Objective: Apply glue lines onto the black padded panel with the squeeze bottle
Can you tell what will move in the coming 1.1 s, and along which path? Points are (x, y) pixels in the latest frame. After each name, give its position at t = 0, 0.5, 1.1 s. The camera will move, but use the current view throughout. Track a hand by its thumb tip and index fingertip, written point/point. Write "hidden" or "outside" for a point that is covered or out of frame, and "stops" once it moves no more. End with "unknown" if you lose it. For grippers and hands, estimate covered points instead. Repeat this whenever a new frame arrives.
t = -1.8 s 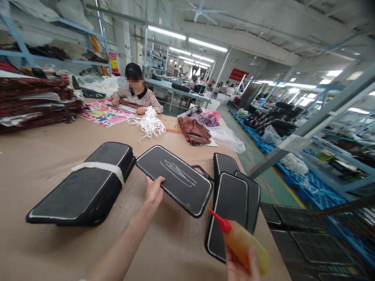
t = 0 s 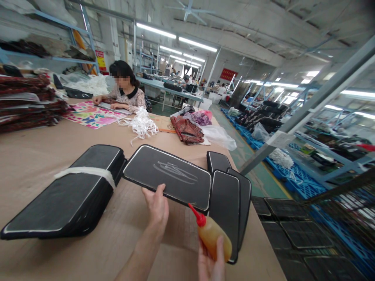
black padded panel with white trim: (168, 177) (187, 198) (234, 243)
yellow glue squeeze bottle with red nozzle: (246, 243) (275, 246) (323, 257)
left hand: (164, 183)/(151, 177) (174, 190)/(168, 178) (221, 221)/(225, 193)

